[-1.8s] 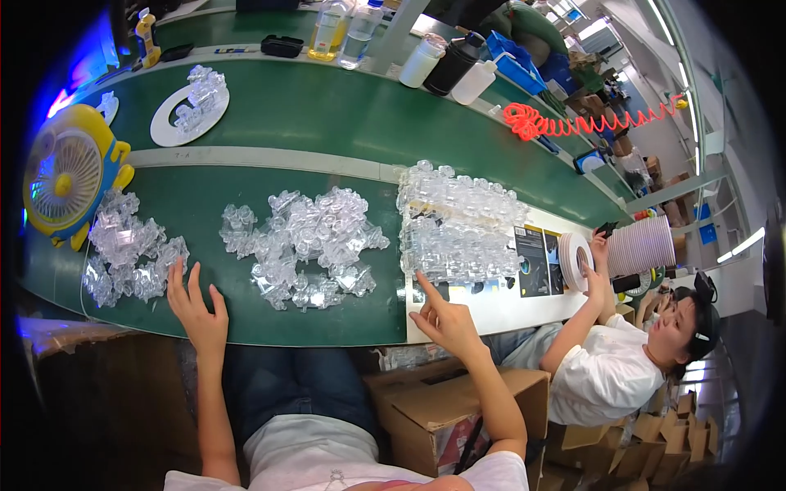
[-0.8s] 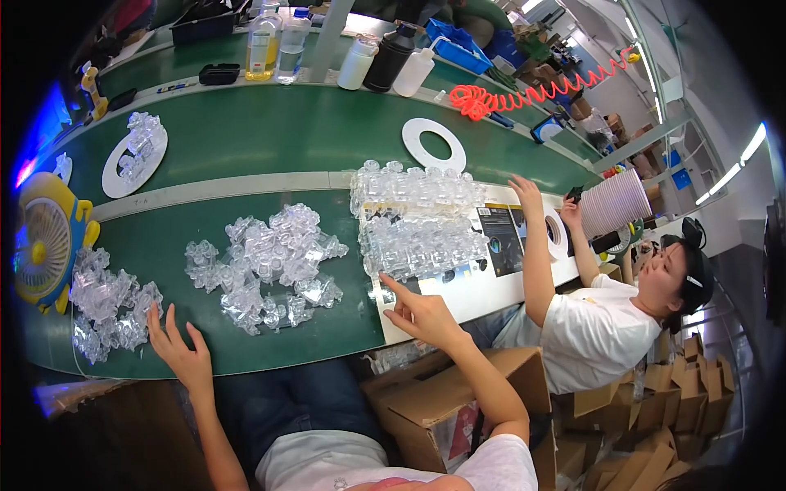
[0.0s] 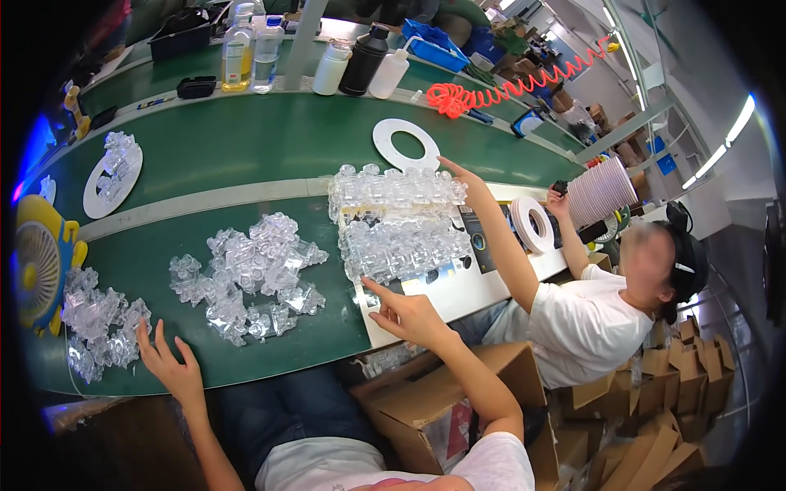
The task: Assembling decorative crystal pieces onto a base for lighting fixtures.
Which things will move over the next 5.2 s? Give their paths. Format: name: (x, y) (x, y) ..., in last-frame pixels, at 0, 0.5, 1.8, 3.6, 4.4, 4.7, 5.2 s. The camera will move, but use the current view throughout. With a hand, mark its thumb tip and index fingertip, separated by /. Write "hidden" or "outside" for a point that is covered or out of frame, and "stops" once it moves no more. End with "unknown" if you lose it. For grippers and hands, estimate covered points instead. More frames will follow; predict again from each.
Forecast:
small white paper scrap: hidden hidden hidden hidden hidden (503, 306) (269, 340)
right hand: (374, 316)/(366, 277) (378, 316)/(368, 279) (490, 379)/(498, 369) (480, 334)/(486, 324) (528, 345)/(535, 353) (487, 321)/(492, 293) (291, 342)/(258, 352)

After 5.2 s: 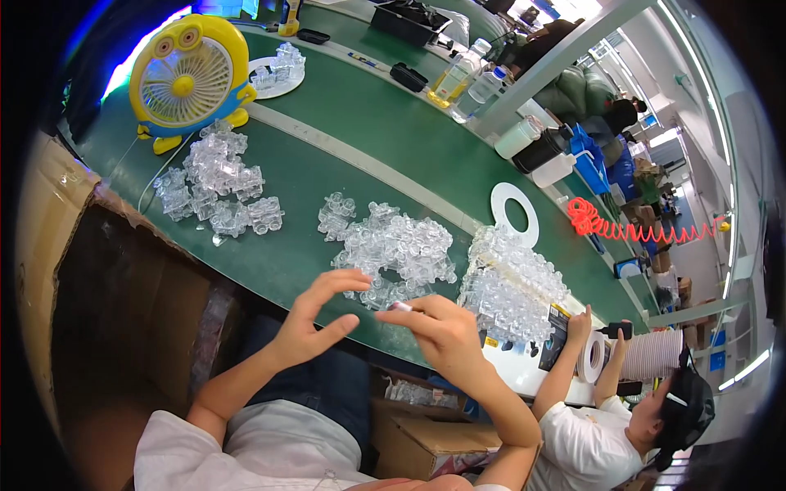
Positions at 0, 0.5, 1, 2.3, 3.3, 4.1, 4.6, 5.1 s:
small white paper scrap: (400, 307) (373, 322) (354, 308) (366, 288) (347, 291) (347, 287) (335, 288) (334, 289)
left hand: (353, 318)/(362, 289) (370, 334)/(371, 320) (351, 313)/(359, 306) (365, 298)/(372, 296) (342, 293)/(347, 282) (337, 290)/(336, 286) (331, 289)/(330, 285) (324, 291)/(331, 284)
right hand: (413, 320)/(387, 309) (378, 327)/(382, 280) (372, 305)/(358, 307) (382, 299)/(379, 286) (364, 299)/(367, 288) (357, 297)/(364, 287) (348, 299)/(358, 295) (346, 298)/(355, 294)

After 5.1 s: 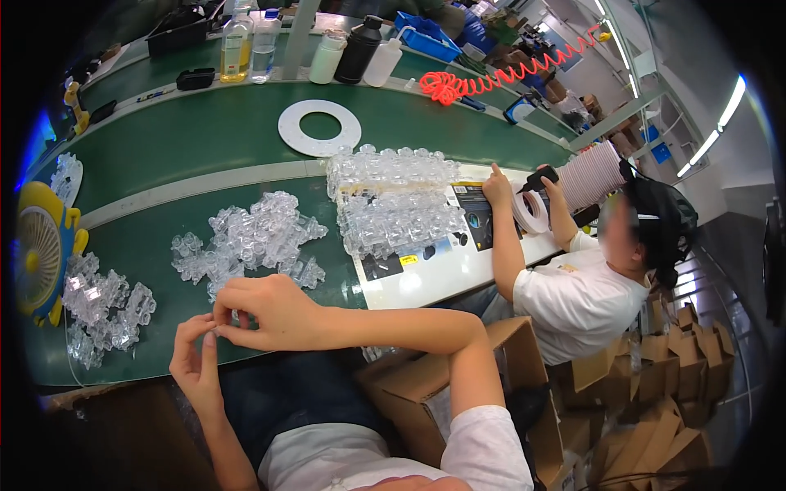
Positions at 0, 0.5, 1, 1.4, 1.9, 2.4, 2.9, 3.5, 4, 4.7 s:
small white paper scrap: (216, 329) (214, 334) (210, 328) (279, 121) (297, 127) (289, 128) (283, 129) (284, 123) (274, 148) (251, 226)
left hand: (214, 335)/(214, 325) (210, 339)/(201, 323) (181, 347)/(176, 332) (185, 335)/(183, 323) (189, 352)/(189, 340) (190, 358)/(185, 346) (190, 360)/(186, 348) (190, 360)/(187, 348) (190, 357)/(186, 345) (208, 351)/(198, 338)
right hand: (227, 331)/(231, 322) (232, 337)/(232, 325) (218, 327)/(222, 317) (282, 120)/(287, 115) (299, 128)/(305, 124) (288, 130)/(295, 127) (284, 130)/(289, 129) (285, 122)/(291, 119) (256, 123)/(256, 121) (257, 228)/(253, 218)

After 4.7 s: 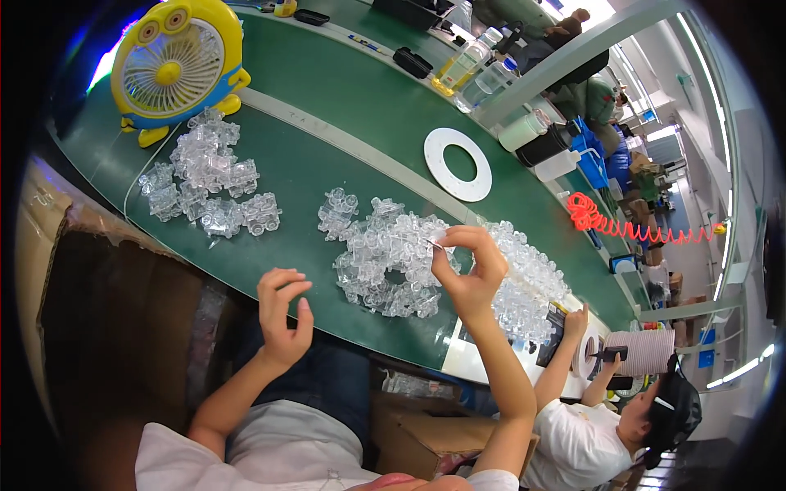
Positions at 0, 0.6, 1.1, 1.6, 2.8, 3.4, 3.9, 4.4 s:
small white paper scrap: (435, 244) (426, 273) (449, 307) outside hidden hidden hidden hidden
long clear crystal piece: hidden hidden hidden hidden hidden (494, 234) (461, 164) (397, 114)
left hand: (301, 301)/(304, 286) (382, 305)/(383, 292) (343, 280)/(346, 265) (392, 258)/(401, 245) (257, 296)/(262, 292) (246, 300)/(249, 295) (278, 266)/(283, 256) (277, 276)/(280, 264)
right hand: (436, 248)/(445, 241) (433, 277)/(449, 266) (457, 314)/(466, 289) outside (554, 464)/(563, 455) (493, 237)/(519, 233) (469, 165)/(491, 158) (410, 115)/(432, 108)

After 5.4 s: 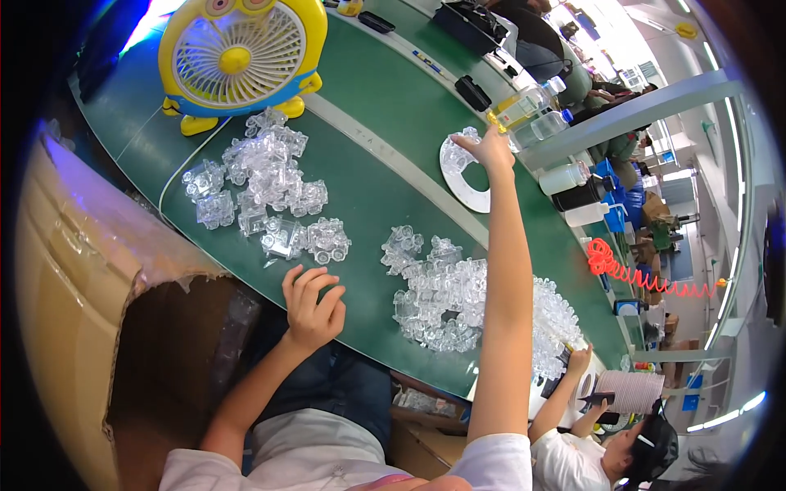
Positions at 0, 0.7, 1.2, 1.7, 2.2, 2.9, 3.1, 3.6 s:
long clear crystal piece: (459, 151) (440, 121) stops
small clear crystal carriage: (402, 249) (408, 232) (471, 175) (461, 171) (459, 167) (457, 159) stops
clear crystal train piece: (309, 198) (309, 198) (309, 198) (309, 198) (309, 198) (349, 191) (362, 199) (411, 191)
clear crystal train piece: hidden hidden (276, 182) (276, 182) (276, 182) (290, 192) (317, 198) (317, 198)
right hand: (456, 140)/(486, 132) (420, 242)/(409, 214) (462, 181)/(481, 165) (453, 180)/(471, 165) (448, 170)/(477, 154) (353, 200)/(346, 163) (365, 213)/(359, 171) (407, 197)/(421, 168)

